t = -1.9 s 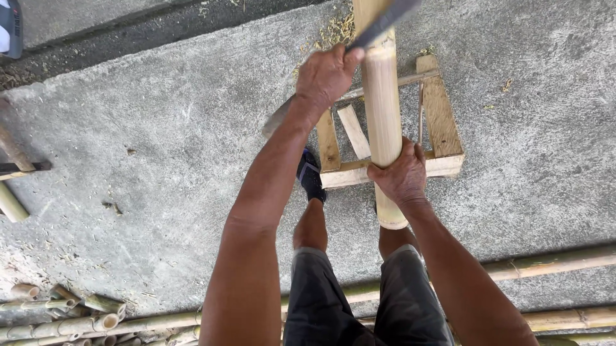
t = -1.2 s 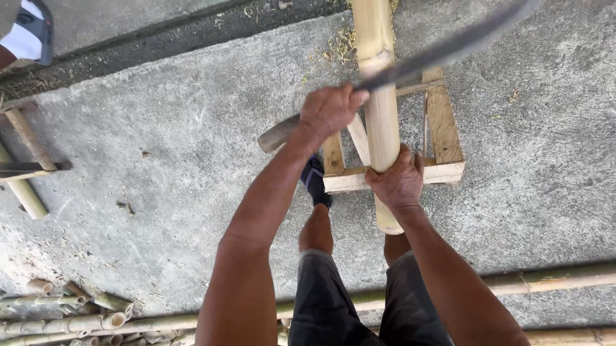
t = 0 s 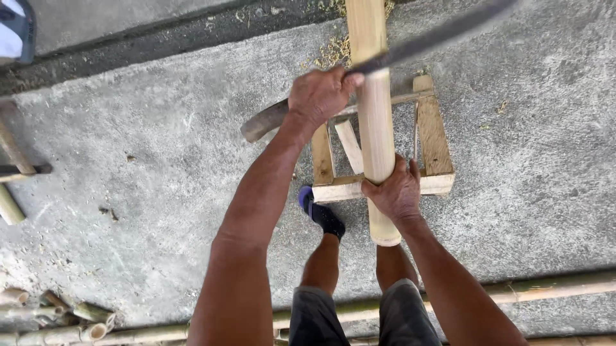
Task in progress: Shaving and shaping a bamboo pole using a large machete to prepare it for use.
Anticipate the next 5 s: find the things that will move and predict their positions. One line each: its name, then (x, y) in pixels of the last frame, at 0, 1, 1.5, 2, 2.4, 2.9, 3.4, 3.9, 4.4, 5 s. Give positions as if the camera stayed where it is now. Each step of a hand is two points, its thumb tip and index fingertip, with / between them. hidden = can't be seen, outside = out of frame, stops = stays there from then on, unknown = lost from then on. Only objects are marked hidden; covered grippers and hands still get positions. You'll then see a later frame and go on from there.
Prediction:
large machete: (387, 59) (367, 44) (371, 55) (369, 54) (373, 61) (382, 60) (395, 62) (399, 62) (391, 115) (367, 74)
thick shaved bamboo pole: (375, 115) (377, 118) (381, 121) (380, 123) (386, 124) (386, 125) (390, 126) (391, 121) (383, 131) (380, 122)
left hand: (357, 76)/(338, 82) (355, 67)/(334, 76) (353, 69)/(338, 79) (353, 71)/(336, 81) (359, 77)/(340, 83) (356, 78)/(337, 85) (363, 82)/(344, 85) (364, 85)/(347, 91) (349, 145)/(344, 128) (365, 90)/(329, 102)
right hand: (366, 179)/(394, 152) (368, 177)/(397, 151) (369, 177)/(397, 149) (370, 178)/(398, 150) (375, 179)/(401, 153) (376, 184)/(399, 159) (377, 183)/(399, 160) (377, 185)/(400, 160) (372, 187)/(403, 154) (371, 210)/(398, 190)

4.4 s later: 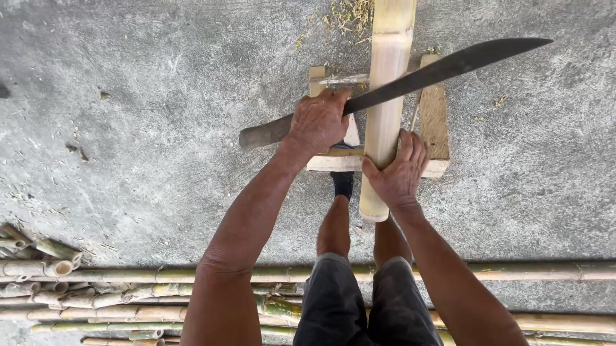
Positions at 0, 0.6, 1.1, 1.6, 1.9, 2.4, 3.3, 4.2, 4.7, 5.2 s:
large machete: (397, 89) (380, 39) (396, 49) (424, 37) (430, 74) (352, 219) (307, 201) (526, 125) (552, 149) (561, 153)
thick shaved bamboo pole: (385, 106) (382, 96) (383, 91) (388, 87) (389, 85) (448, 147) (540, 169) (606, 237) outside outside
left hand: (349, 116)/(346, 97) (375, 57)/(334, 66) (382, 59)/(344, 66) (386, 73)/(349, 79) (388, 120)/(352, 129) (348, 274)/(349, 270) (323, 306)/(309, 278) (367, 219)/(337, 184) (398, 212)/(346, 174) (413, 195)/(354, 154)
right hand: (366, 163)/(401, 133) (361, 186)/(389, 169) (362, 187)/(392, 168) (369, 201)/(394, 180) (373, 244)/(401, 219) (408, 325)/(433, 275) (499, 302)/(519, 231) outside/(599, 332) outside outside

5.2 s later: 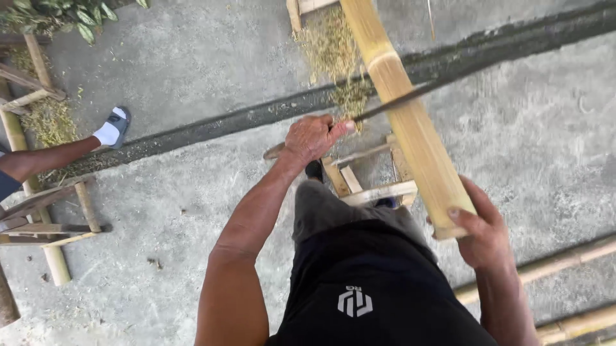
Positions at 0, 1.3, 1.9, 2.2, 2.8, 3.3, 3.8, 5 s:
large machete: (393, 103) (362, 82) (363, 88) (363, 98) (360, 77) (367, 93) (360, 79) (369, 83)
thick shaved bamboo pole: (406, 113) (381, 137) (384, 141) (377, 141) (382, 137) (377, 141) (380, 142) (385, 138)
left hand: (349, 126)/(330, 137) (335, 106)/(322, 124) (335, 108)/(323, 126) (332, 116)/(322, 132) (336, 102)/(326, 119) (333, 119)/(323, 134) (333, 109)/(319, 125) (339, 111)/(326, 128)
right hand: (452, 212)/(452, 178) (402, 239)/(426, 206) (406, 244)/(428, 210) (408, 246)/(426, 212) (410, 243)/(426, 207) (404, 247)/(419, 208) (410, 251)/(424, 213) (425, 248)/(426, 208)

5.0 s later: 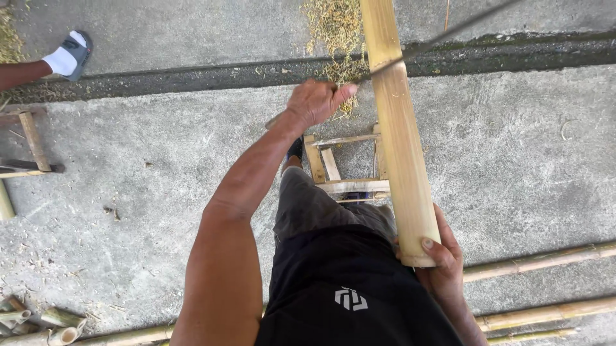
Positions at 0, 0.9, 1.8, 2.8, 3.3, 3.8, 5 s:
large machete: (387, 66) (392, 75) (409, 67) (397, 62) (363, 32) (397, 70) (398, 70)
thick shaved bamboo pole: (398, 127) (392, 126) (396, 129) (401, 127) (403, 132) (413, 132) (403, 135)
left hand: (353, 92)/(333, 108) (347, 88)/(329, 101) (351, 92)/(333, 105) (355, 89)/(337, 103) (344, 65)/(328, 87) (358, 102)/(334, 112) (357, 97)/(334, 105)
right hand: (426, 242)/(428, 203) (426, 240)/(416, 202) (439, 243)/(413, 209) (449, 243)/(411, 208) (450, 245)/(412, 211) (462, 243)/(429, 208) (442, 248)/(424, 208)

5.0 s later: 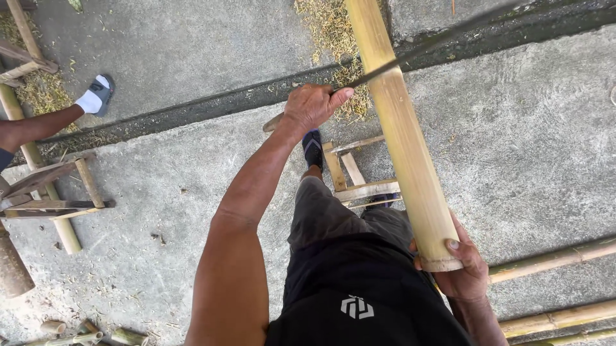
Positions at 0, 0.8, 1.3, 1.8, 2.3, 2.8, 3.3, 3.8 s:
large machete: (390, 65) (400, 76) (376, 62) (380, 77) (382, 76) (381, 77) (384, 73) (390, 88)
thick shaved bamboo pole: (400, 130) (402, 131) (400, 130) (386, 120) (385, 122) stops
left hand: (351, 97)/(332, 108) (350, 99)/(331, 110) (349, 90)/(330, 107) (344, 101)/(324, 114) (347, 98)/(318, 112) (345, 98)/(324, 117) (350, 101)/(327, 116) (350, 101)/(328, 115)
right hand: (451, 242)/(433, 202) (449, 240)/(433, 201) (441, 235)/(428, 197) (403, 221)/(407, 191) (409, 232)/(412, 201) (419, 230)/(404, 209) (414, 231)/(404, 207) (407, 235)/(408, 204)

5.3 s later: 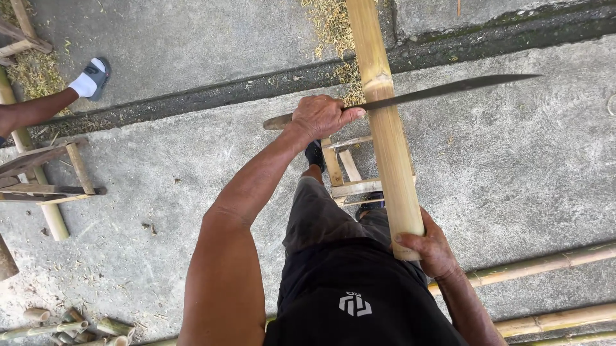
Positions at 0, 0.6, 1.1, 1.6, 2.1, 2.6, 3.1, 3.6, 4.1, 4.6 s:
large machete: (399, 99) (386, 73) (391, 76) (355, 35) (390, 85) (380, 65) (388, 84) (386, 65) (397, 90) (390, 73)
left hand: (358, 111)/(332, 121) (355, 99)/(333, 111) (359, 103)/(337, 114) (343, 62)/(322, 88) (355, 112)/(335, 123) (353, 87)/(335, 104) (358, 107)/(340, 123) (352, 97)/(330, 112) (355, 105)/(331, 117) (356, 97)/(340, 110)
right hand: (398, 239)/(409, 207) (399, 241)/(408, 208) (398, 242)/(407, 211) (395, 242)/(406, 209) (397, 241)/(401, 211) (403, 242)/(403, 212) (412, 234)/(397, 216) stops

